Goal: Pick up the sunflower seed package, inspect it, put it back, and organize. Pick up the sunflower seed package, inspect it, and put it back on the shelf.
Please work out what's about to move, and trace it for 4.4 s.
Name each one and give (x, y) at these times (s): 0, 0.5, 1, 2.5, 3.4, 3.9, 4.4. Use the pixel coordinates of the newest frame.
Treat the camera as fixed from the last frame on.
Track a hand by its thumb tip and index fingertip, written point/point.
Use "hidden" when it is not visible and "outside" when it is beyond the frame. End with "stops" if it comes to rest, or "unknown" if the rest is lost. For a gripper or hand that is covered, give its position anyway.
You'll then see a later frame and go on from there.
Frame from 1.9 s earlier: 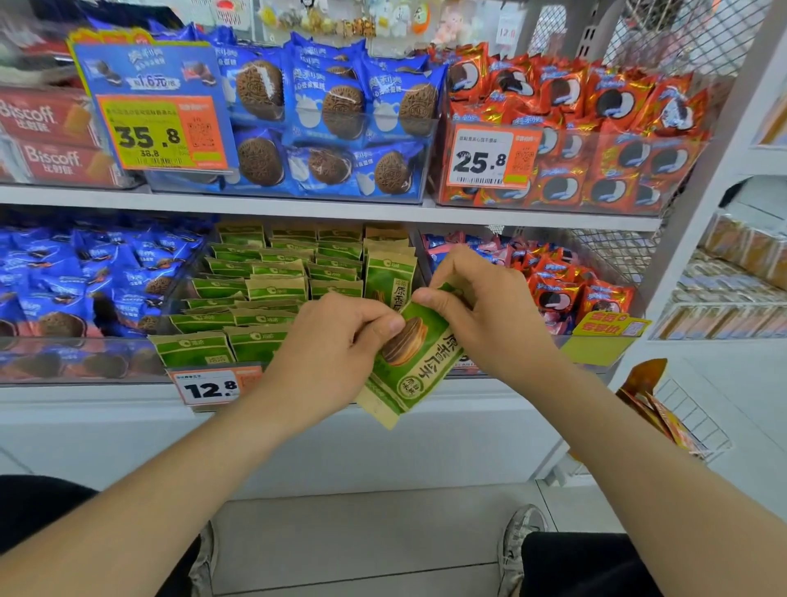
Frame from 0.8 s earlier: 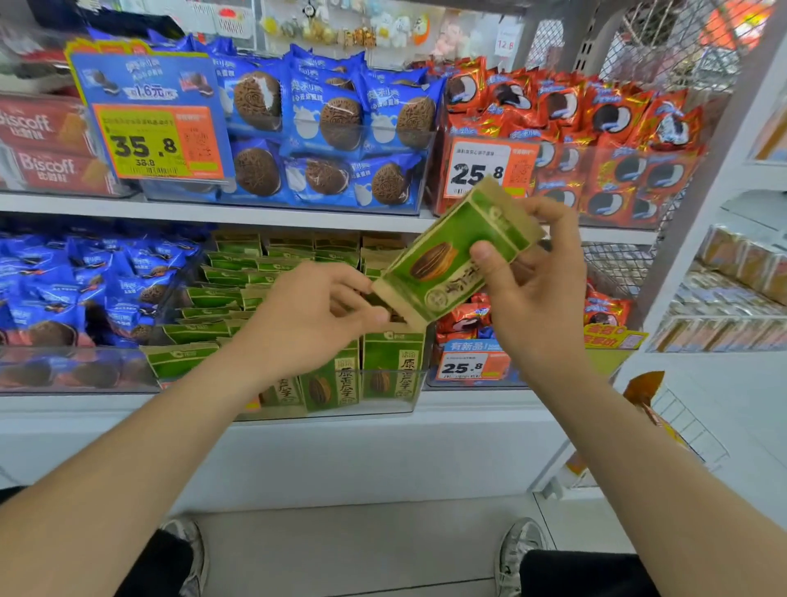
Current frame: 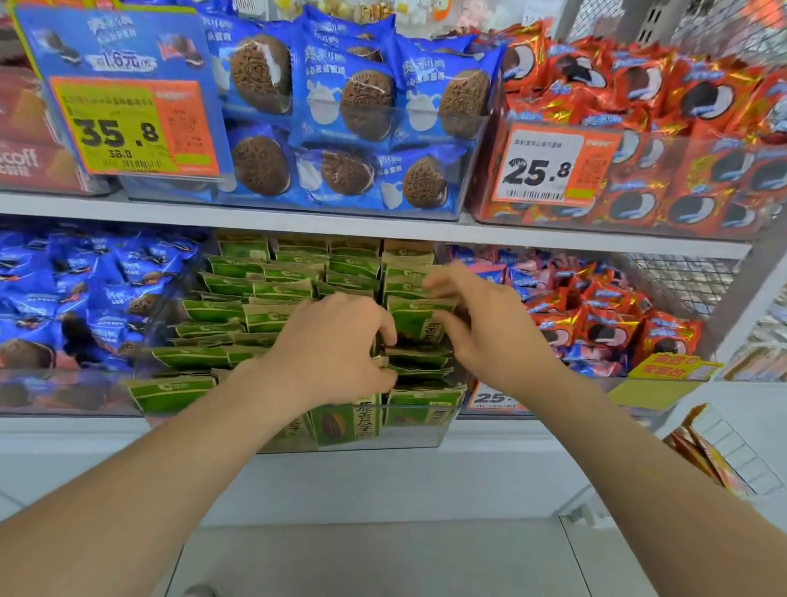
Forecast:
left hand: (406, 372)/(398, 337) (415, 373)/(407, 357) (412, 330)/(378, 365) (429, 343)/(409, 351) (412, 300)/(390, 343) (400, 304)/(399, 317) (386, 296)/(371, 320)
right hand: (437, 316)/(426, 288) (440, 353)/(429, 336) (433, 306)/(412, 288) (429, 314)/(431, 294) (429, 308)/(444, 270) (413, 286)/(418, 256) (414, 255)/(423, 248)

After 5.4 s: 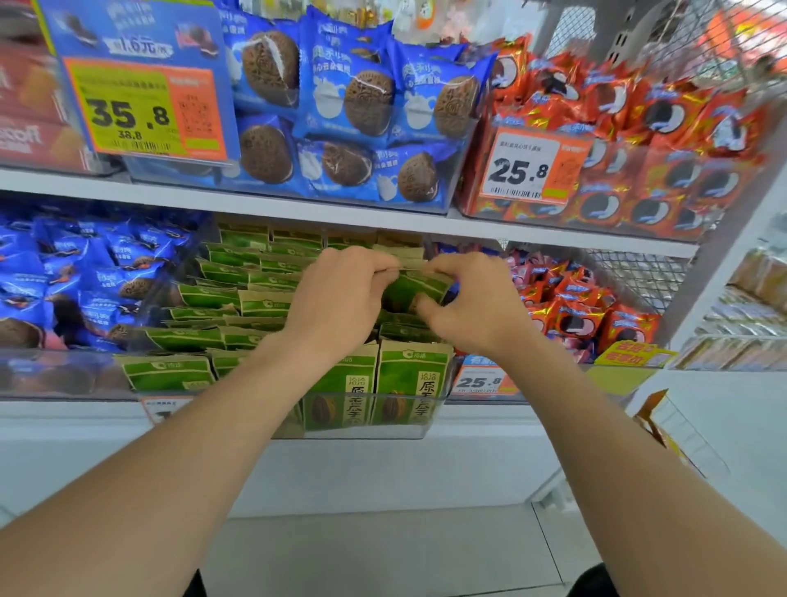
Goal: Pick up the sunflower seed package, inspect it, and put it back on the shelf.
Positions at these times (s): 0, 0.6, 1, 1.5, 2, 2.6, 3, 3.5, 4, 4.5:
green sunflower seed packet: (416, 288) (453, 277) (418, 284) (429, 317) (429, 332) (441, 328) (423, 273) (452, 260) (461, 269) (454, 255)
left hand: (392, 265)/(407, 269) (401, 224)/(419, 249) (380, 243)/(405, 271) (437, 254)/(415, 276) (472, 285)/(417, 293) (435, 275)/(438, 299) (410, 241)/(415, 273) (425, 319)/(427, 328) (431, 309)/(422, 292) (453, 307)/(432, 270)
right hand: (416, 293)/(410, 284) (505, 228)/(536, 210) (457, 262)/(431, 273) (460, 268)/(432, 265) (453, 292)/(420, 280) (471, 260)/(450, 292) (422, 307)/(444, 300) (465, 279)/(458, 325) (467, 284)/(479, 275) (466, 281)/(457, 298)

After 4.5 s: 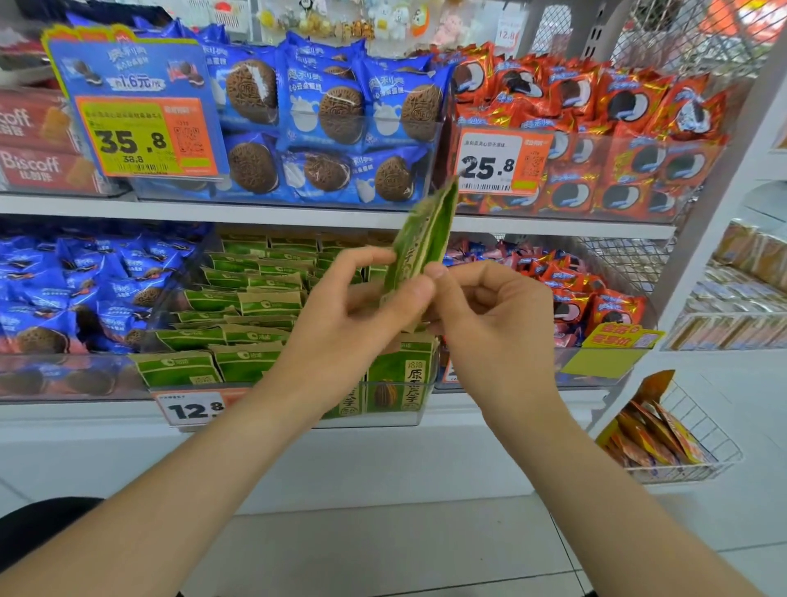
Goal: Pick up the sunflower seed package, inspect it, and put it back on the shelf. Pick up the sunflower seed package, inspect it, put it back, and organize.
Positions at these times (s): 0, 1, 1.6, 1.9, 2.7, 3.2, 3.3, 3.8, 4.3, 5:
green sunflower seed packet: (421, 246) (387, 318) (410, 335) (377, 348) (430, 269) (426, 270) (426, 255) (448, 231) (403, 283) (387, 286)
left hand: (420, 293)/(404, 262) (388, 251)/(390, 258) (400, 286)/(405, 300) (398, 282)/(402, 311) (413, 291)/(425, 280) (425, 292)/(434, 266) (423, 287)/(432, 258) (373, 293)/(383, 294) (390, 332)/(388, 272) (392, 314)/(386, 261)
right hand: (433, 269)/(426, 286) (393, 316)/(399, 331) (441, 271)/(415, 292) (418, 301)/(424, 295) (450, 283)/(448, 270) (456, 274)/(447, 263) (451, 261)/(462, 231) (461, 253)/(498, 190) (429, 288)/(424, 246) (396, 305)/(403, 278)

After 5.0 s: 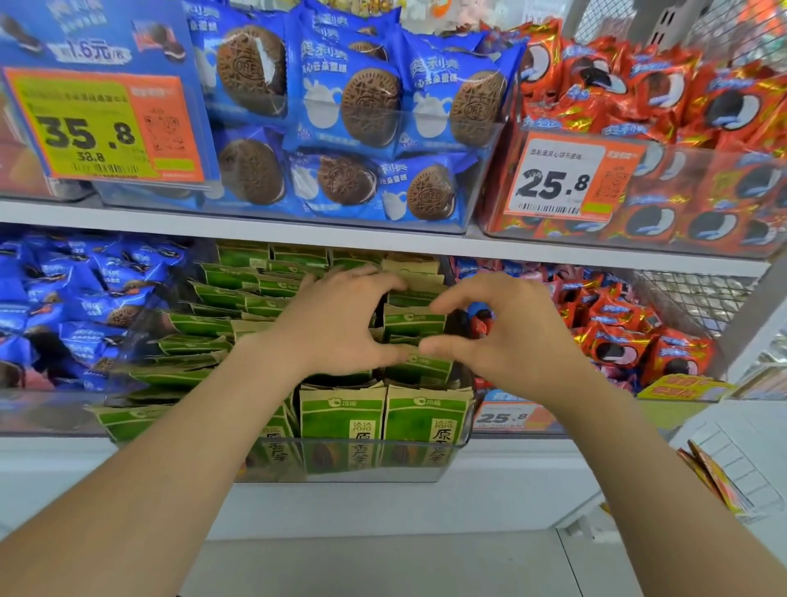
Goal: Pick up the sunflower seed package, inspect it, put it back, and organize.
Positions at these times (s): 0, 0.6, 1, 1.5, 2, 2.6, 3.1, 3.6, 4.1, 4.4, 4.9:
green sunflower seed packet: (414, 324) (414, 350) (418, 361) (418, 361) hidden hidden hidden hidden hidden hidden hidden
green sunflower seed packet: hidden (408, 313) (414, 323) (454, 292) (435, 359) (447, 390) (448, 379) (443, 280) (461, 288) (463, 298) (431, 284)
left hand: (416, 354)/(410, 285) (401, 347)/(391, 297) (390, 326)/(399, 324) (381, 339)/(395, 342) (395, 277)/(419, 279) (468, 318)/(429, 335) (424, 307)/(439, 331) (442, 329)/(435, 351) (432, 358)/(437, 377) (422, 344)/(421, 369) (398, 338)/(390, 311)
right hand: (423, 347)/(432, 312) (435, 330)/(428, 349) (424, 325)/(418, 297) (500, 273)/(495, 262) (502, 274)/(486, 249) (476, 312)/(455, 337) (461, 324)/(448, 333) (467, 337)/(467, 362) (481, 325)/(453, 355) (478, 329)/(479, 306) (495, 336)/(451, 323)

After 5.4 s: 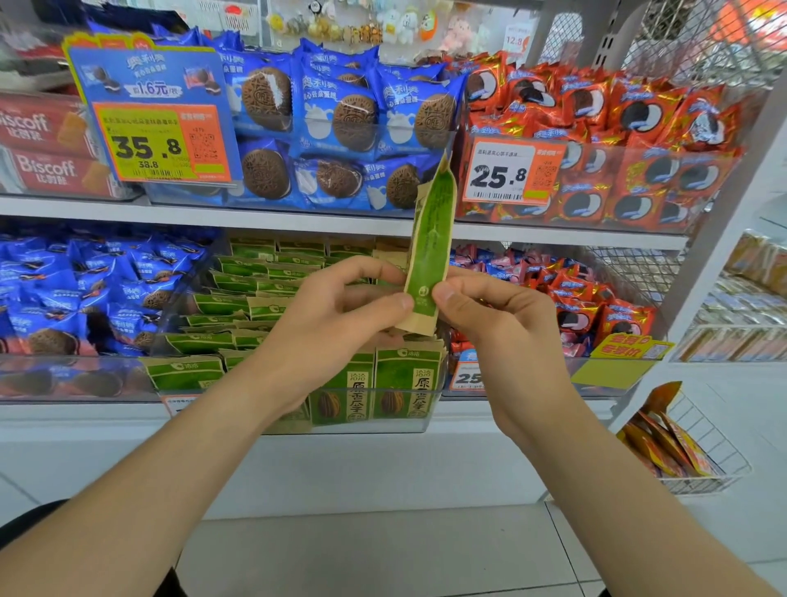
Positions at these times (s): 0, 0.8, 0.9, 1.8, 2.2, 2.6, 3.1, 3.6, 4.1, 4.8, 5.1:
green sunflower seed packet: (430, 244) (417, 351) (414, 355) (435, 322) (480, 238) (440, 243) (398, 313) (400, 321) (400, 321) hidden hidden
green sunflower seed packet: hidden hidden hidden hidden hidden hidden (398, 287) (395, 303) (439, 259) (389, 326) (398, 327)
left hand: (403, 304)/(406, 285) (414, 291)/(418, 312) (413, 294)/(416, 315) (408, 311)/(428, 320) (365, 284)/(380, 290) (397, 320)/(391, 279) (404, 330)/(393, 292) (399, 323)/(383, 319) (337, 289)/(368, 289) (363, 262)/(363, 252) (421, 252)/(399, 272)
right hand: (444, 297)/(432, 299) (442, 285)/(427, 303) (440, 291)/(421, 304) (449, 302)/(453, 272) (493, 243)/(540, 188) (455, 253)/(474, 211) (426, 300)/(398, 298) (412, 297)/(404, 293) (483, 227)/(475, 222) (433, 266)/(409, 267) (436, 272)/(404, 276)

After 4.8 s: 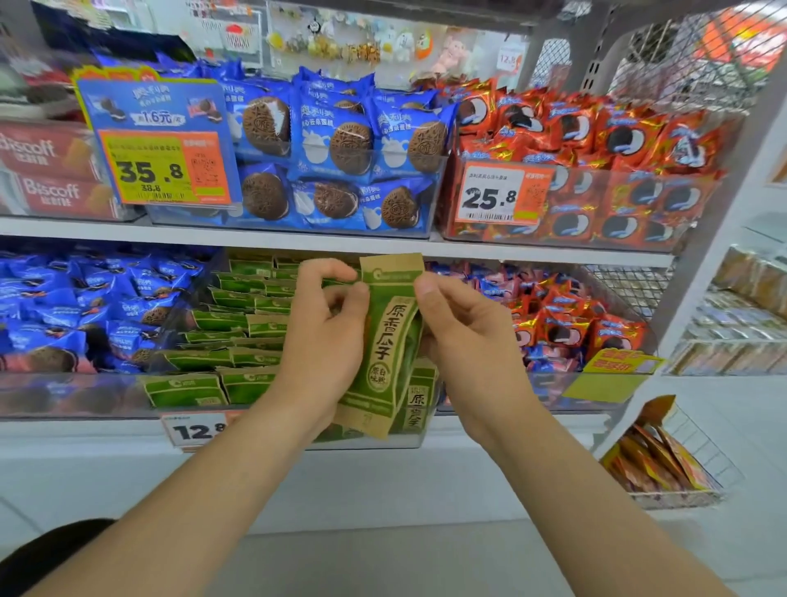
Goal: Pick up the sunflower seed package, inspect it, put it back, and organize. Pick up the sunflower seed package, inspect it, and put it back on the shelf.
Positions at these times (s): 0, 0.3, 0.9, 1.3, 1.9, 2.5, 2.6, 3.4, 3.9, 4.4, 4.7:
green sunflower seed packet: (384, 345) (392, 345) (414, 345) (400, 287) (439, 293) (445, 306) (438, 308) (432, 304) (426, 308) (424, 369) (418, 377)
left hand: (358, 281)/(359, 272) (414, 274)/(393, 291) (404, 289)/(408, 318) (380, 274)/(395, 300) (418, 328)/(426, 343) (425, 348)/(426, 332) (418, 343)/(426, 332) (439, 360)/(454, 338) (441, 335)/(427, 305) (431, 324)/(402, 310) (434, 325)/(422, 345)
right hand: (426, 286)/(402, 286) (429, 292)/(398, 295) (435, 287)/(423, 315) (410, 317)/(433, 330) (451, 300)/(442, 335) (484, 317)/(455, 305) (468, 329)/(439, 313) (451, 330)/(441, 325) (446, 333)/(446, 299) (458, 302)/(443, 320) (460, 311)/(440, 331)

